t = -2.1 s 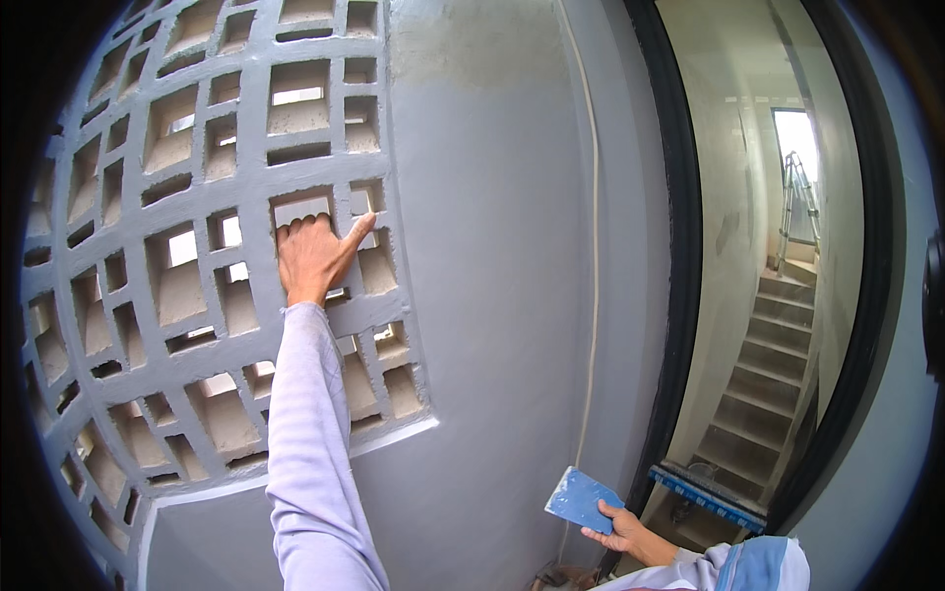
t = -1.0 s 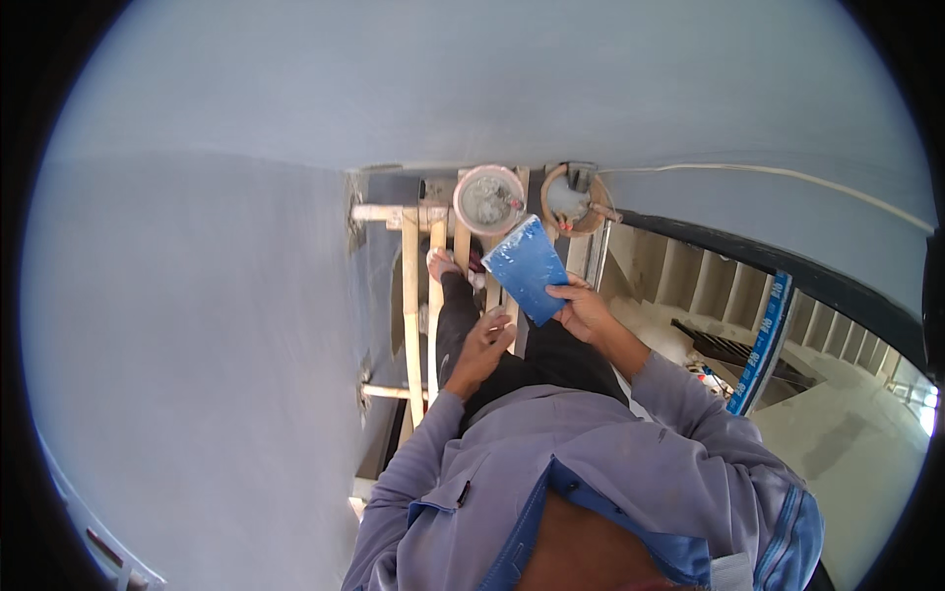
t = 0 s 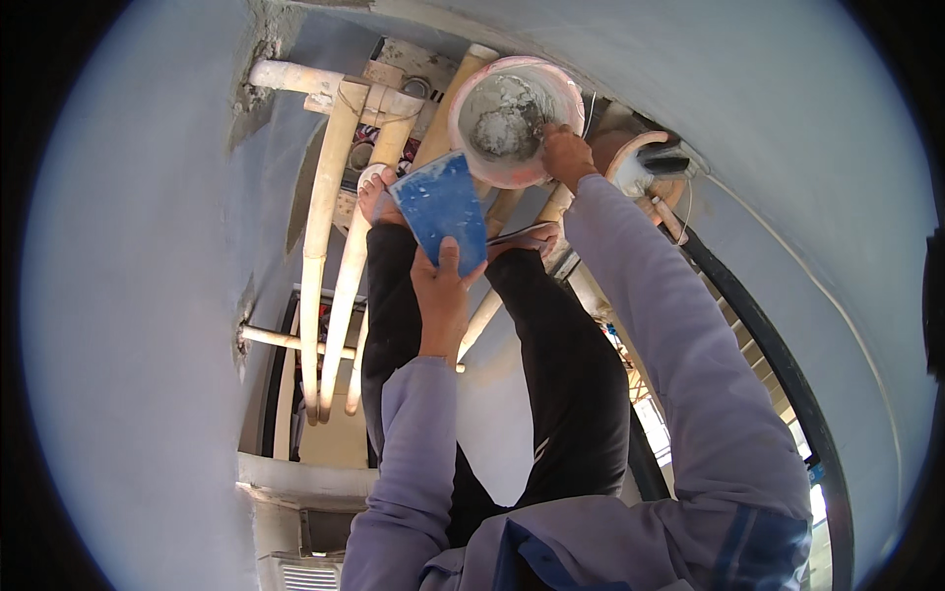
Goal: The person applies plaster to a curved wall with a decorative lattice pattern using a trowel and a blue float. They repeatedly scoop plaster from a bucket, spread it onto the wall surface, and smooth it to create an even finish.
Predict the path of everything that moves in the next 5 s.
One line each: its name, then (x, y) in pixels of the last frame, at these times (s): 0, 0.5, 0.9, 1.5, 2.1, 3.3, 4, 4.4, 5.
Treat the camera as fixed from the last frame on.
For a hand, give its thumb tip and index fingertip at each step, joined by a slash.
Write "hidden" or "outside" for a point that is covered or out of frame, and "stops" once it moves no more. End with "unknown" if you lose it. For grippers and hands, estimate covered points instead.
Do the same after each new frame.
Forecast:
blue plastic float: (442, 213) (465, 207) (645, 215) (652, 197) (583, 186) (479, 193) (500, 197) stops
metal putty knife with red handle: (542, 130) (543, 164) (532, 175) (542, 178) (556, 159) (530, 147) (597, 185) (595, 184) (624, 184)
left hand: (449, 237)/(452, 227) (468, 229)/(472, 222) (651, 219)/(649, 234) (656, 226)/(642, 220) (546, 224)/(547, 208) (457, 216)/(440, 198) (460, 203)/(456, 182) (464, 200)/(469, 180) (458, 196)/(465, 178)
right hand: (548, 146)/(552, 133) (556, 163)/(560, 144) (522, 217)/(536, 187) (531, 211)/(538, 182) (562, 175)/(565, 162) (551, 149)/(540, 151) (631, 218)/(617, 187) (638, 210)/(626, 184) (668, 219)/(658, 190)

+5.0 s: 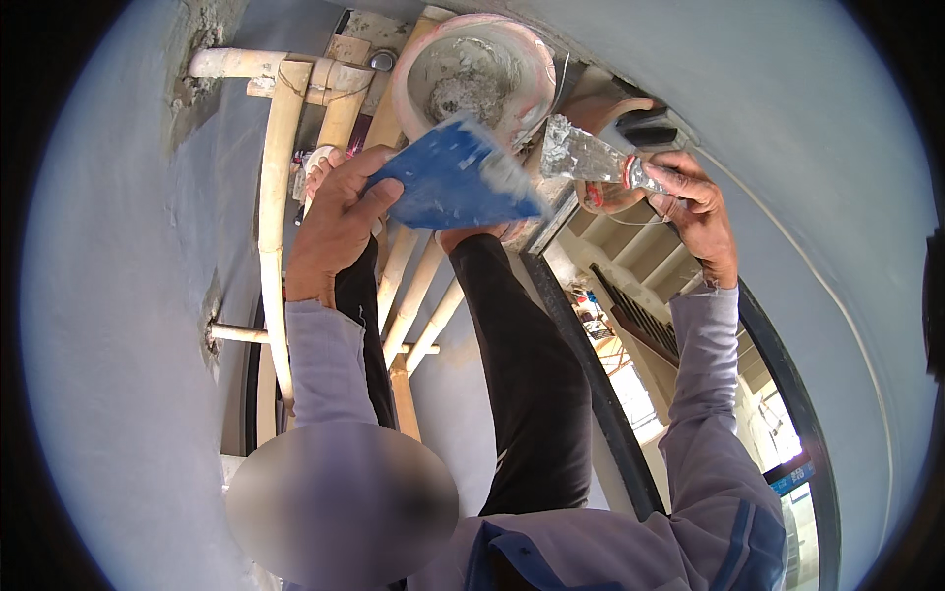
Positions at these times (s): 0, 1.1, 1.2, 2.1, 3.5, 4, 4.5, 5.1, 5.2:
blue plastic float: (455, 179) (457, 174) (453, 165) (663, 367) hidden hidden hidden hidden hidden
metal putty knife with red handle: (601, 161) (597, 163) (579, 152) (601, 239) hidden hidden hidden hidden hidden
left hand: (399, 183)/(408, 160) (403, 174)/(413, 155) (397, 171)/(408, 153) (617, 421)/(620, 388) unknown
right hand: (653, 201)/(643, 167) (647, 175)/(625, 176) (621, 170)/(604, 165) (662, 417)/(634, 366) unknown

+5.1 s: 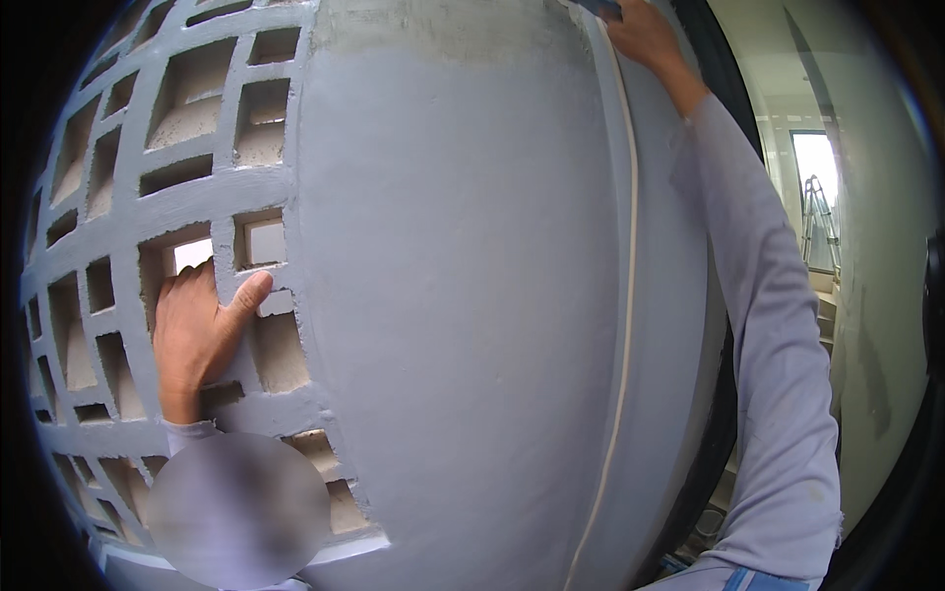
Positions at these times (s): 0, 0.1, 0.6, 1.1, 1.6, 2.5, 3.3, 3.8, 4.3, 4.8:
blue plastic float: (600, 7) (606, 5) (597, 20) (589, 11) (577, 32) (603, 19) (592, 8) (582, 29) (599, 5) (642, 20)
left hand: (266, 277)/(224, 283) (284, 278)/(240, 283) (278, 279)/(239, 283) (281, 280)/(238, 287) (282, 279)/(236, 280) (275, 278)/(233, 284) (287, 279)/(242, 278) (280, 277)/(235, 276) stops
right hand: (606, 12)/(597, 3) outside (610, 24)/(609, 17) (601, 23)/(593, 12) (605, 58)/(591, 39) (615, 15)/(617, 12) (599, 13)/outside (608, 48)/(590, 26) (600, 5)/(590, 3) (660, 27)/(651, 22)

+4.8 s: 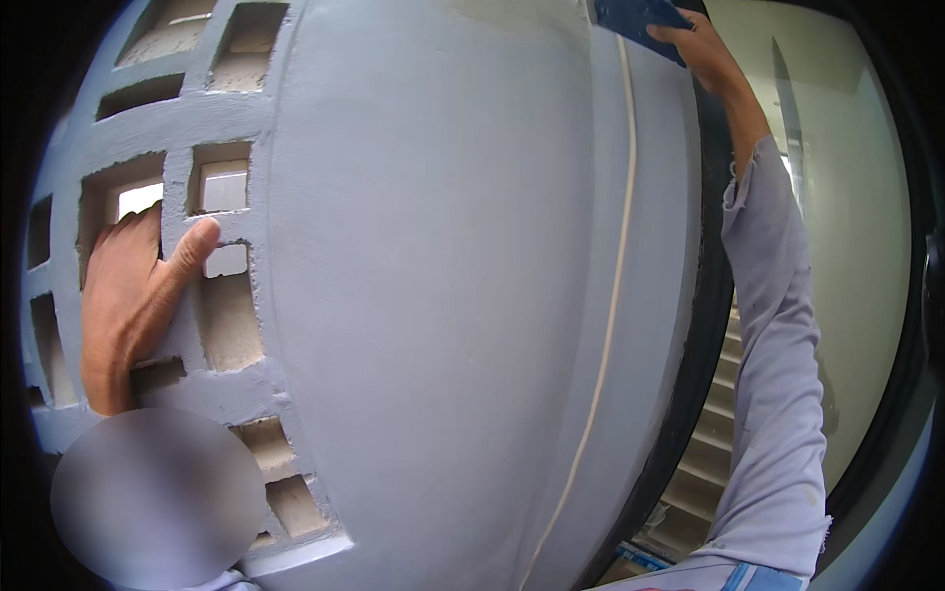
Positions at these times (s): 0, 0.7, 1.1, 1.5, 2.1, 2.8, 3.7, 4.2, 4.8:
blue plastic float: (641, 21) (603, 5) (593, 1) (578, 6) outside (599, 13) (602, 8) (594, 4) (594, 13)
right hand: (658, 31)/(649, 25) (594, 12)/(591, 5) (592, 13)/outside (588, 20)/(586, 4) outside (606, 11)/(612, 5) (597, 24)/(598, 27) (596, 20)/(603, 17) (606, 28)/(609, 26)

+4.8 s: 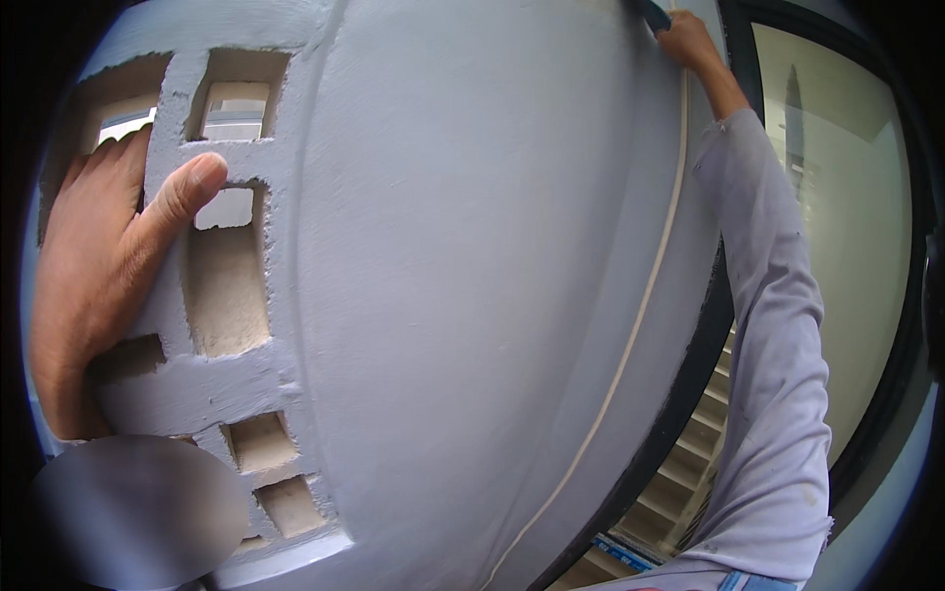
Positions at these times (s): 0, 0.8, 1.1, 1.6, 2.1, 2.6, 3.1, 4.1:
blue plastic float: (651, 13) (640, 0) (650, 10) (636, 23) outside (658, 26) (651, 60) (648, 18)
right hand: (660, 31)/(663, 30) (648, 14)/(649, 9) (654, 19)/(658, 12) (659, 58)/(650, 49) (673, 11)/(673, 3) (652, 10)/(662, 11) (682, 93)/(682, 89) (648, 27)/(655, 24)

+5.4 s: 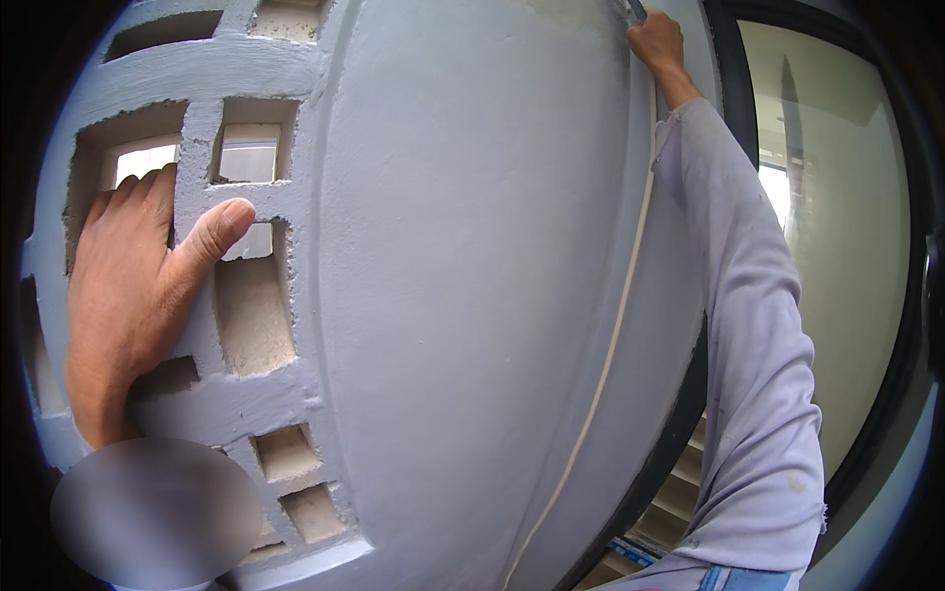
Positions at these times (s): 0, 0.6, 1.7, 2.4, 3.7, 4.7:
blue plastic float: (635, 10) (623, 22) (630, 17) (655, 35) outside (600, 60)
left hand: (251, 211)/(181, 192) (253, 209)/(189, 191) (246, 209)/(182, 189) (249, 215)/(178, 200) (255, 216)/(183, 197) (228, 206)/(165, 203)
right hand: (635, 22)/(641, 25) (636, 48)/(631, 35) (641, 34)/(639, 26) (677, 67)/(663, 55) (605, 6)/outside (655, 68)/(634, 61)

